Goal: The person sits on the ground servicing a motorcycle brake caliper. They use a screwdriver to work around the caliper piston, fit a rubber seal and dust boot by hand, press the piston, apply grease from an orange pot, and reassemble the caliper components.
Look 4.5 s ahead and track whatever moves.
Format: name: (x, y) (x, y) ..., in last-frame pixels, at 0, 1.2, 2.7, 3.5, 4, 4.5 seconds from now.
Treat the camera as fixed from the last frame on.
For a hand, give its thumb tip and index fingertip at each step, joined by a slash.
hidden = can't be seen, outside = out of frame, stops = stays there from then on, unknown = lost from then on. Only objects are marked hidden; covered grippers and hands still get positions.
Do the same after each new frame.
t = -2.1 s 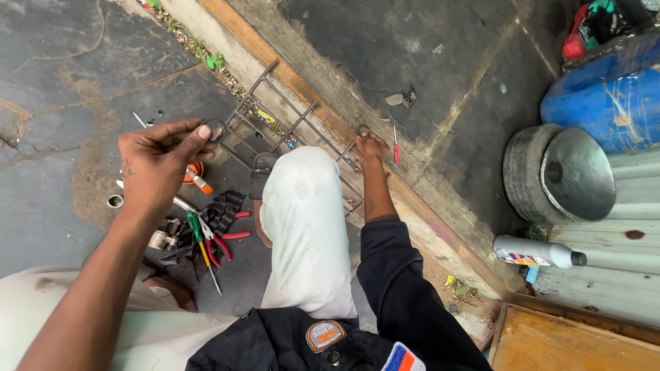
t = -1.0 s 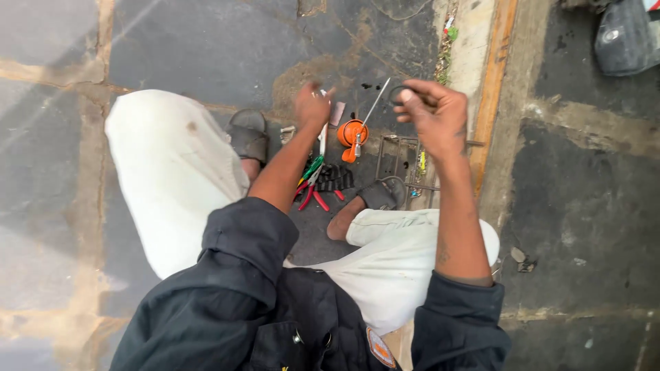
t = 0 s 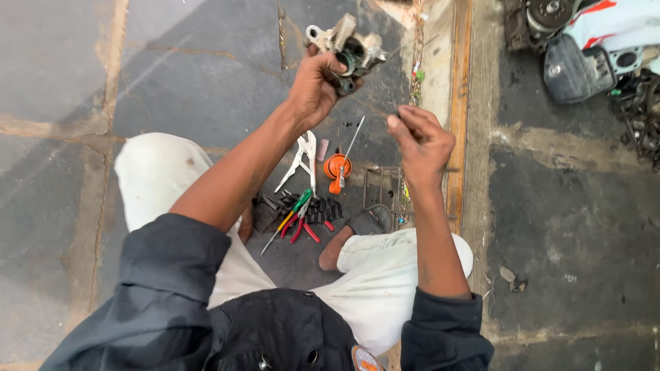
metal brake caliper: (346, 54) (330, 93) (350, 116) (354, 126) (361, 105) (364, 96)
black rubber seal ring: (393, 113) (356, 126) (347, 137) hidden hidden hidden
left hand: (337, 65)/(339, 50) (346, 88)/(352, 69) (349, 126)/(365, 95) (355, 132)/(370, 108) (363, 122)/(365, 93) (364, 111)/(366, 83)
right hand: (391, 121)/(398, 109) (354, 142)/(361, 132) (339, 162)/(356, 132) (333, 177)/(355, 147) (348, 145)/(360, 127) (373, 131)/(380, 114)

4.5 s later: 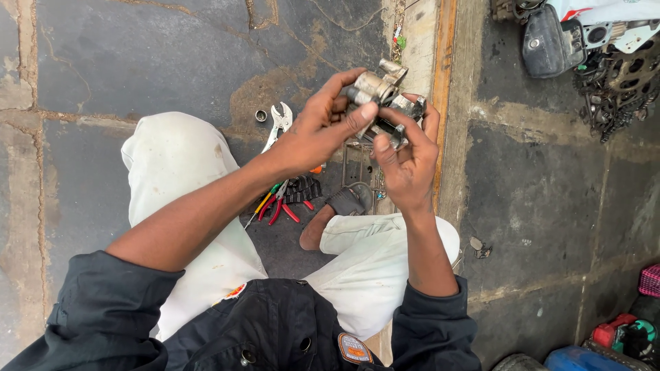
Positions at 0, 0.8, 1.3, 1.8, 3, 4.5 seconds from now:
metal brake caliper: (383, 103) (355, 109) (354, 111) (354, 110) (358, 113) (358, 121)
left hand: (369, 111)/(366, 73) (356, 104)/(353, 68) (357, 105)/(353, 71) (354, 104)/(352, 71) (349, 117)/(351, 73) (346, 128)/(350, 77)
right hand: (381, 136)/(384, 112) (343, 155)/(358, 116) (337, 154)/(364, 113) (337, 152)/(366, 110) (339, 158)/(362, 107) (338, 162)/(360, 120)

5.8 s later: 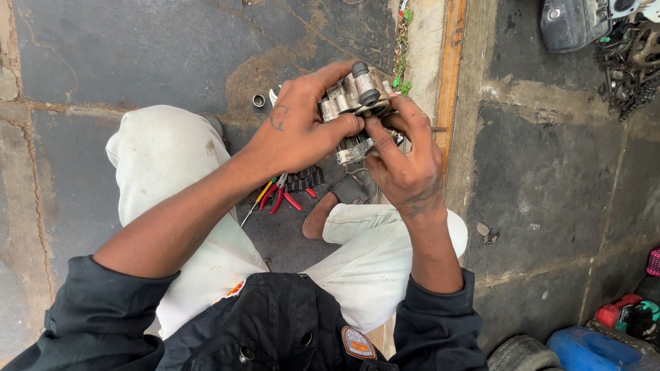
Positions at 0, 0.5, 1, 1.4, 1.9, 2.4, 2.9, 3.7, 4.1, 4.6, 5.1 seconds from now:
metal brake caliper: (356, 111) (371, 126) (360, 156) (355, 152) (367, 124) (354, 116) (347, 120) (362, 132) (361, 136) (356, 121) (362, 122)
black rubber seal ring: hidden hidden hidden hidden (384, 128) (370, 127) (360, 125) hidden hidden hidden hidden
left hand: (354, 121)/(361, 67) (374, 148)/(378, 80) (361, 177)/(383, 107) (360, 164)/(379, 108) (342, 62)/(389, 127) (321, 54)/(380, 136) (311, 65)/(380, 98) (350, 105)/(372, 140) (343, 100)/(365, 137) (354, 73)/(352, 140) (332, 57)/(382, 61)
right hand: (377, 142)/(372, 114) (361, 149)/(373, 128) (368, 158)/(375, 151) (369, 156)/(373, 149) (364, 163)/(382, 140) (365, 167)/(409, 145) (331, 195)/(369, 149) (320, 189)/(362, 128) (320, 198)/(351, 149) (370, 151)/(375, 134) (348, 164)/(364, 146)

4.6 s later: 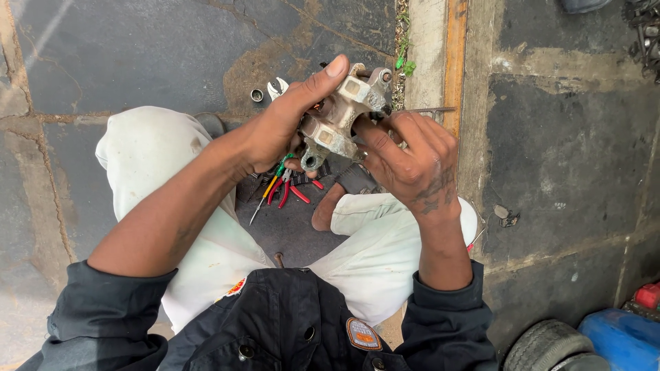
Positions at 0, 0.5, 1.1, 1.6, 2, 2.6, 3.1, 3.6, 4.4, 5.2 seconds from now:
metal brake caliper: (343, 115) (349, 116) (346, 110) (338, 113) (350, 83) (390, 19) (367, 35) (370, 50) (364, 56) (367, 57)
black rubber seal ring: hidden hidden (341, 124) (323, 126) (341, 93) (387, 16) (362, 39) (367, 46) (358, 49) (355, 50)
left hand: (332, 67)/(342, 136) (302, 52)/(366, 51) (315, 82)/(362, 76) (286, 60)/(356, 75) (308, 35)/(346, 58) outside outside/(395, 16) outside/(397, 0) outside/(387, 22) (394, 3)/(367, 50)
right hand: (362, 145)/(365, 127) (341, 160)/(355, 141) (361, 164)/(376, 155) (366, 165)/(382, 161) (354, 128)/(365, 113) (360, 73)/(385, 34) (345, 97)/(378, 60) (338, 92)/(366, 53) (330, 96)/(364, 59) (323, 109)/(350, 70)

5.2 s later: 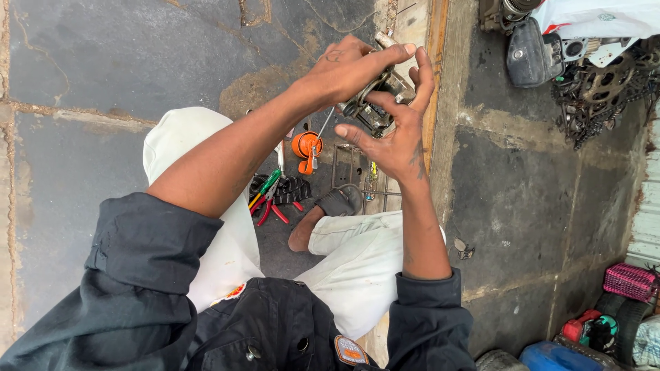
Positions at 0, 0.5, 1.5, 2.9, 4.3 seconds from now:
metal brake caliper: (376, 93) (372, 92) (360, 100) (369, 53) (370, 50)
black rubber seal ring: (366, 86) (364, 86) (352, 101) (359, 61) (362, 59)
small red-handled screwdriver: hidden hidden (429, 262) (402, 93) (381, 92)
left hand: (407, 52)/(373, 87) (393, 43)/(376, 76) (384, 51)/(369, 66) (346, 1)/(360, 23) (348, 2)/(361, 21)
right hand: (337, 133)/(360, 102) (360, 126)/(385, 102) (415, 260)/(426, 259) (397, 98)/(416, 89) (375, 106)/(387, 95)

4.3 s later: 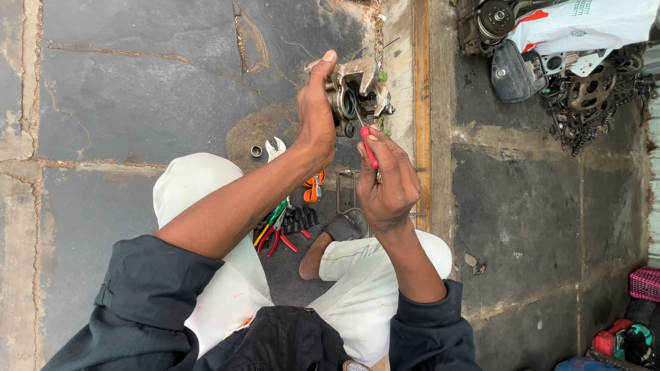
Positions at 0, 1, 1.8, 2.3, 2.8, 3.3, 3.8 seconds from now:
metal brake caliper: (354, 95) (357, 98) (358, 114) (356, 113) (358, 115) (359, 118) (354, 103)
black rubber seal ring: (348, 103) (347, 106) (349, 117) (348, 117) (349, 119) (350, 122) (345, 108)
small red-handled screwdriver: (365, 134) (375, 134) (404, 127) (410, 125) (405, 125) (397, 122) (393, 139)
left hand: (327, 59)/(344, 69) (329, 60)/(346, 73) (349, 68)/(358, 87) (350, 68)/(359, 89) (353, 69)/(361, 89) (355, 70)/(364, 92) (336, 55)/(358, 69)
right hand: (361, 147)/(371, 136) (366, 147)/(378, 134) (408, 131)/(414, 119) (419, 127)/(419, 117) (416, 125)/(416, 113) (415, 117)/(418, 102) (410, 124)/(405, 109)

